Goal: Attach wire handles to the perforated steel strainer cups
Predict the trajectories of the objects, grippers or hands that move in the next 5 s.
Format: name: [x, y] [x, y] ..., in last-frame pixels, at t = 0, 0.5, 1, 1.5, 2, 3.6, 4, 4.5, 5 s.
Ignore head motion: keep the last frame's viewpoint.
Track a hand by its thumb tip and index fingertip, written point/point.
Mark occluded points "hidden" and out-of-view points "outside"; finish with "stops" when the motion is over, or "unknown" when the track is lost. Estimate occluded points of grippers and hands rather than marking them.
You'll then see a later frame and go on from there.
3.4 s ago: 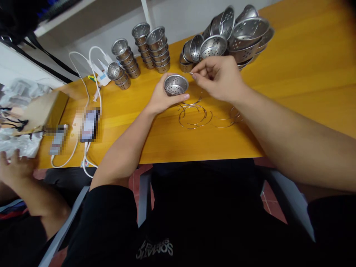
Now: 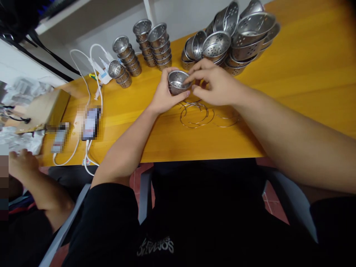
perforated steel strainer cup: [179, 82] [181, 73] [218, 28] [217, 34] stops
perforated steel strainer cup: [116, 70] [116, 70] [116, 70] [116, 70] [116, 70] hidden [159, 70] [171, 81] [172, 82]
left hand: [188, 96]/[179, 70] [186, 90]/[176, 62] [183, 91]/[179, 75] [184, 91]/[180, 77] [185, 91]/[180, 79] unknown
right hand: [184, 93]/[182, 89] [190, 78]/[188, 74] [216, 42]/[217, 32] [216, 48]/[214, 39] [217, 50]/[216, 37] [186, 114]/[182, 102] [192, 117]/[182, 102] [197, 113]/[195, 103] [197, 104]/[196, 105]

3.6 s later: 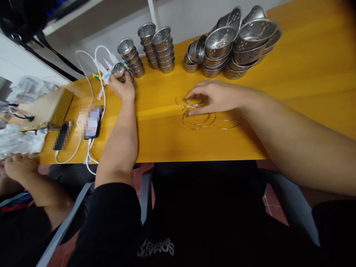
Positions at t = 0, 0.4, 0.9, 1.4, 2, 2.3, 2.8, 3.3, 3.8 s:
perforated steel strainer cup: hidden [163, 72] [174, 82] [176, 83] [171, 78] [172, 79] [185, 89] [189, 93] [182, 83]
thin curved wire handle: hidden hidden hidden [194, 107] [188, 94] [188, 80] [195, 71] [196, 80] [201, 75]
right hand: [189, 115]/[184, 103] [195, 119]/[185, 103] [200, 114]/[197, 104] [200, 106]/[199, 107] [189, 95]/[195, 92] [189, 78]/[200, 75] [192, 72]/[196, 72] [191, 80]/[190, 81] [201, 75]/[199, 78]

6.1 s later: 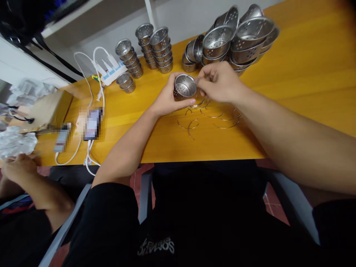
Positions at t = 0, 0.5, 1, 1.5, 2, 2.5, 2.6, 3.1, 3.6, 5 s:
perforated steel strainer cup: [185, 87] [183, 88] [181, 88] [182, 88] [177, 85] [179, 85] [179, 85] [182, 83] [191, 78] [191, 76]
thin curved wire handle: [195, 79] [188, 81] [183, 87] [184, 87] [178, 87] hidden hidden hidden hidden hidden
left hand: [192, 102]/[186, 75] [193, 98]/[187, 82] [189, 101]/[186, 82] [190, 102]/[187, 79] [187, 99]/[181, 76] [187, 101]/[183, 75] [187, 100]/[183, 75] [182, 97]/[177, 74] [181, 91]/[175, 78] unknown
right hand: [185, 83]/[196, 87] [182, 79]/[194, 86] [186, 90]/[190, 89] [181, 90]/[190, 88] [184, 87]/[185, 85] [182, 100]/[178, 92] [181, 101]/[178, 91] [185, 90]/[184, 86] [193, 82]/[195, 79] [195, 111]/[194, 111]

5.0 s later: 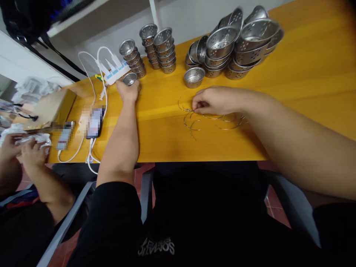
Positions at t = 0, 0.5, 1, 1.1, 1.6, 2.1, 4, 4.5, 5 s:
perforated steel strainer cup: hidden [130, 80] [130, 79] [130, 79] [127, 71] [177, 84] [181, 77] [180, 82] [185, 80]
thin curved wire handle: [191, 112] [190, 110] [189, 102] [188, 101] [187, 90] [202, 75] [197, 71] [197, 67] [194, 69]
right hand: [197, 111]/[196, 112] [193, 111]/[193, 110] [193, 105]/[190, 103] [190, 102]/[189, 102] [188, 94]/[190, 94] [198, 79]/[203, 80] [194, 76]/[199, 77] [195, 70]/[198, 72] [193, 72]/[193, 73]

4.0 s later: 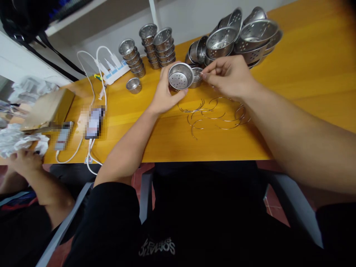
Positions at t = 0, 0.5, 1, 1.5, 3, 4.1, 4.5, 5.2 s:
perforated steel strainer cup: [181, 77] [180, 82] [185, 80] [191, 83] [189, 85] [185, 82] [189, 73] [194, 72]
thin curved wire handle: [197, 71] [198, 67] [195, 69] [194, 71] [190, 86] [185, 82] hidden hidden
left hand: [186, 92]/[180, 61] [190, 95]/[181, 73] [191, 87]/[189, 61] [199, 92]/[192, 65] [194, 100]/[193, 75] [189, 94]/[186, 68] [187, 93]/[181, 65] [189, 96]/[182, 74]
right hand: [194, 76]/[198, 77] [195, 70]/[198, 72] [193, 72]/[193, 73] [192, 73]/[192, 68] [190, 89]/[199, 86] [193, 88]/[187, 86] [191, 83]/[191, 78] [194, 77]/[194, 76]

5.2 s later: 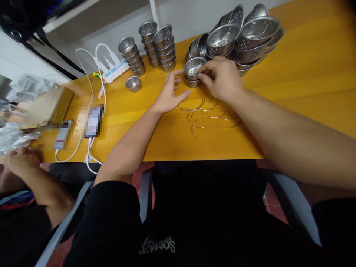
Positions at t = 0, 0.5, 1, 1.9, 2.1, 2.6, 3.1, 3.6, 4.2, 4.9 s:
perforated steel strainer cup: [133, 84] [133, 84] [148, 81] [169, 78] [170, 78] [169, 77] [186, 90] [188, 89] [182, 81] [184, 79]
thin curved wire handle: hidden hidden hidden [194, 109] [194, 109] [199, 88] [202, 73] [203, 64] [206, 54] [201, 59]
left hand: [189, 94]/[183, 73] [178, 83]/[172, 62] unknown
right hand: [194, 75]/[195, 75] [198, 73]/[198, 64] [202, 74]/[199, 77] [199, 107]/[198, 109] [198, 107]/[199, 109] [191, 86]/[197, 85] [195, 74]/[204, 64] [195, 72]/[204, 62] [203, 55]/[206, 58] [204, 62]/[202, 66]

